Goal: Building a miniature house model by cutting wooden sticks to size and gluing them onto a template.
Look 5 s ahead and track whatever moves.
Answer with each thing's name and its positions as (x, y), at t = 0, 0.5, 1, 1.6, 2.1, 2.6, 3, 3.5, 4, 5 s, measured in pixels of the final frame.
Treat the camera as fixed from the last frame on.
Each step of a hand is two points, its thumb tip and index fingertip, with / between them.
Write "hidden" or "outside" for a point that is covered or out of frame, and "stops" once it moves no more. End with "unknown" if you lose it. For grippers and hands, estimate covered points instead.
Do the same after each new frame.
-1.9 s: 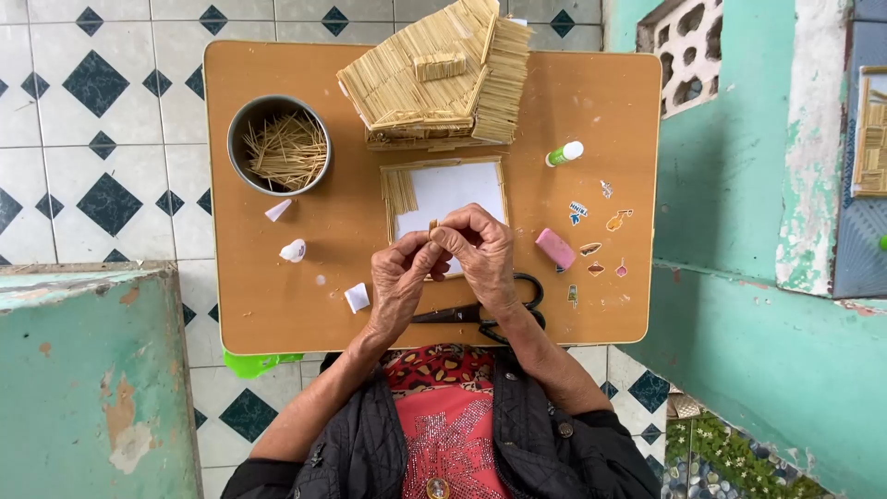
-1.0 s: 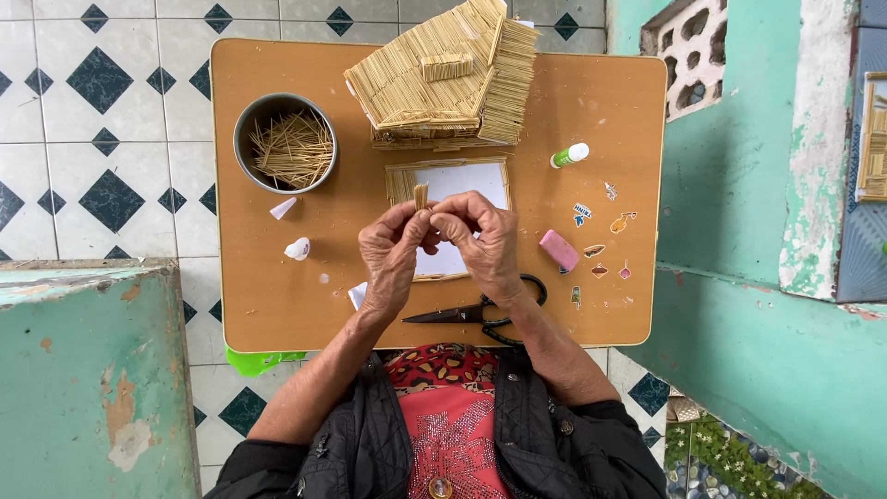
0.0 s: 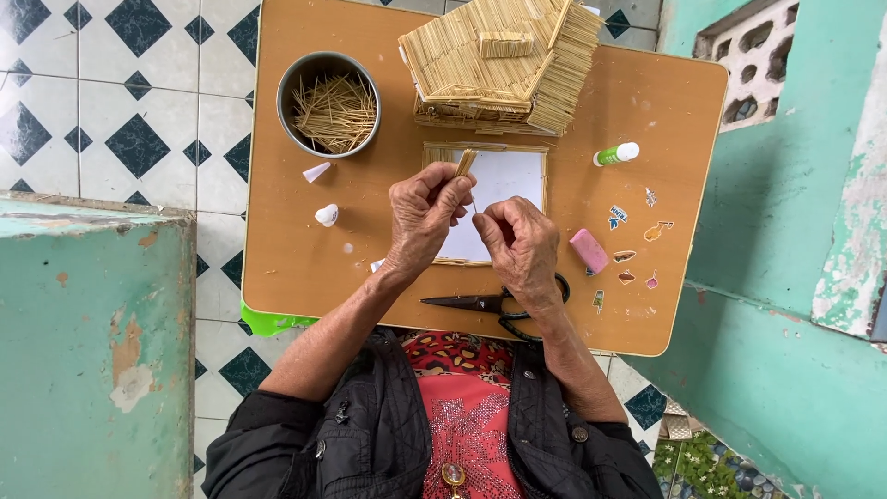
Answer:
small bundle of wooden sticks: (463, 166) (454, 161) (412, 173) (399, 188) (401, 188) (403, 187) (405, 188) stops
single thin wooden stick: (474, 207) (471, 207) (490, 171) (456, 172) (456, 170) (458, 171) (456, 169) stops
left hand: (469, 176)/(472, 183) (457, 172)/(464, 173) (417, 184)/(429, 186) (405, 198)/(417, 200) (407, 199)/(418, 201) (409, 197)/(420, 199) (411, 198)/(422, 200) (412, 199)/(423, 201) stops
right hand: (476, 211)/(486, 224) (475, 219)/(479, 232) (499, 187)/(505, 207) (460, 186)/(473, 200) (458, 183)/(471, 197) (469, 183)/(470, 193) (466, 189)/(461, 189) (468, 187)/(465, 184) (460, 185)/(461, 181) (458, 181)/(453, 169)

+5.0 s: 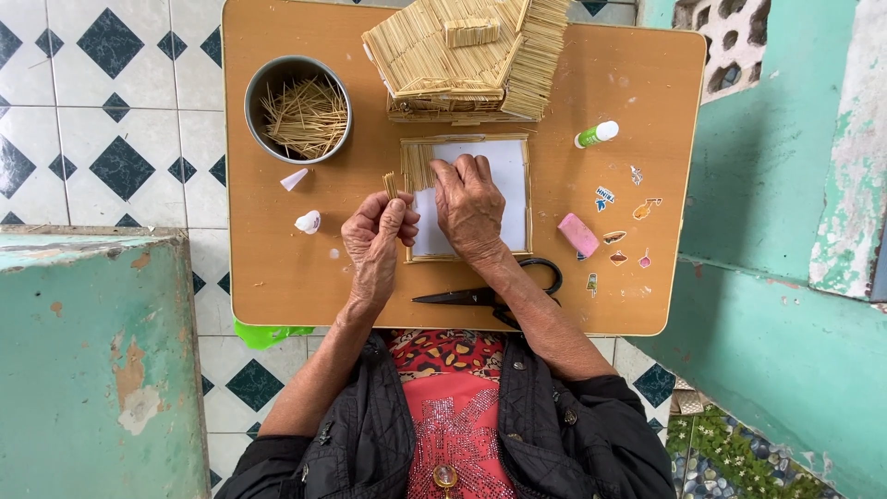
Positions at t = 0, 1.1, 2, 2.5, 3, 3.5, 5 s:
small bundle of wooden sticks: (391, 187) (385, 189) (386, 190) (384, 191) (381, 191) (381, 193) (418, 211)
left hand: (398, 198)/(410, 200) (392, 200)/(404, 202) (394, 202)/(405, 204) (391, 201)/(403, 203) (389, 202)/(401, 202) (389, 203)/(401, 203) (426, 215)/(434, 219)
right hand: (439, 177)/(432, 165) (441, 141)/(439, 141) (442, 134)/(436, 143) (446, 132)/(439, 138) (443, 135)/(439, 141) (437, 169)/(434, 160) (418, 198)/(423, 200)

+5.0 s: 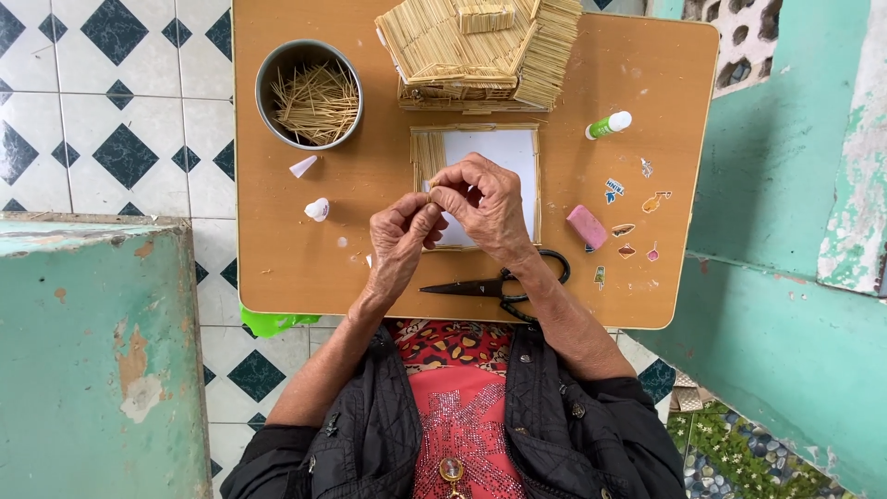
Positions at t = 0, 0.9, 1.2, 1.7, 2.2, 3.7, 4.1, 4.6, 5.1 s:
small bundle of wooden sticks: (428, 198) (457, 207) (466, 203) (476, 206) (392, 181) (405, 180) (409, 181) (411, 192) (488, 252)
black scissors: (485, 287) (485, 287) (485, 287) (485, 287) (485, 287) (485, 287) (489, 289) (501, 305) (601, 253)
left hand: (436, 203)/(443, 207) (469, 212)/(475, 217) (478, 213)/(481, 221) (482, 214)/(487, 224) (401, 184)/(405, 184) (407, 177)/(408, 175) (407, 180)/(408, 182) (422, 196)/(429, 202) (490, 258)/(497, 257)
right hand: (430, 185)/(434, 186) (454, 196)/(457, 196) (468, 196)/(468, 194) (482, 193)/(470, 183) (516, 294)/(515, 268) (523, 300)/(516, 274) (530, 289)/(516, 274) (545, 330)/(528, 288) (557, 302)/(561, 245)

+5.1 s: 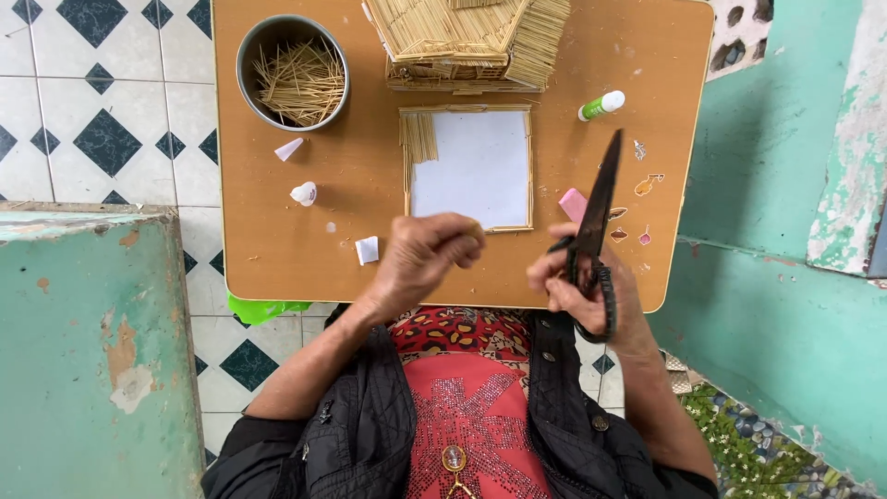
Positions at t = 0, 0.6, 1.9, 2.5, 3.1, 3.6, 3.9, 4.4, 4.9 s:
small bundle of wooden sticks: (475, 234) hidden (508, 220) (500, 206) (498, 185) (488, 174) (493, 183) (472, 177) (465, 153)
black scissors: (590, 236) (506, 238) (533, 215) (562, 208) (535, 223) (533, 217) (535, 215) (568, 195) (532, 199)
left hand: (478, 240)/(485, 240) (491, 246)/(502, 239) (506, 228)/(517, 229) (493, 209)/(509, 213) (496, 191)/(508, 199) (485, 179)/(498, 187) (492, 186)/(504, 196) (474, 164)/(487, 163) (471, 147)/(487, 144)
right hand: (545, 285)/(550, 227) (495, 235)/(501, 200) (515, 215)/(536, 186) (522, 248)/(560, 183) (521, 282)/(534, 215) (519, 275)/(527, 200) (518, 270)/(529, 196) (531, 225)/(552, 178) (488, 230)/(502, 191)

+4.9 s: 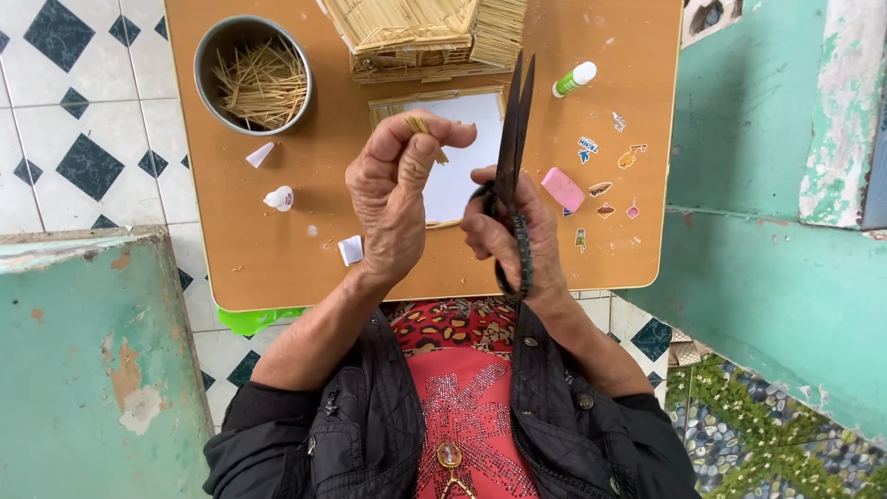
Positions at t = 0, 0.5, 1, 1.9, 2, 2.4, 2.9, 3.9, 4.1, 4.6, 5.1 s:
small bundle of wooden sticks: (427, 139) (453, 172) (432, 138) (378, 46) (387, 53) (409, 56) (410, 75) (437, 4) outside outside outside
black scissors: (506, 180) (482, 163) (457, 142) (434, 143) (431, 136) (430, 141) (431, 134) (543, 9) outside outside outside
left hand: (431, 131)/(449, 127) (464, 171)/(471, 172) (458, 172)/(464, 168) (387, 44)/(396, 32) (398, 50)/(407, 39) (426, 62)/(434, 57) (426, 69)/(434, 72) outside outside outside outside
right hand: (465, 217)/(476, 175) (456, 164)/(486, 127) (447, 151)/(456, 115) (432, 169)/(393, 169) (431, 169)/(389, 172) (431, 166)/(396, 191) (435, 162)/(389, 171) (527, 94)/(514, 5) (546, 66)/outside (541, 62)/outside (556, 42)/outside

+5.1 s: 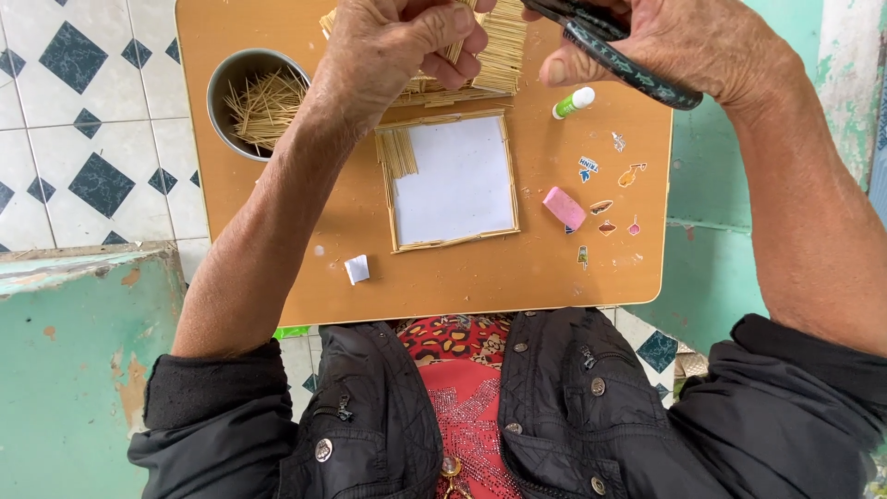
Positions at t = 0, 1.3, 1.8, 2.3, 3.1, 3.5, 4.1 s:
small bundle of wooden sticks: (459, 28) hidden hidden hidden (504, 79) (513, 84) (491, 72)
black scissors: (561, 10) (738, 42) (611, 47) (570, 32) (519, 34) (536, 42) (550, 72)
right hand: (553, 74)/(557, 31) (722, 37)/(734, 32) (584, 6)/(588, 28) (512, 25)/outside (540, 93)/(517, 59) (551, 89)/(540, 60) (542, 134)/(544, 82)

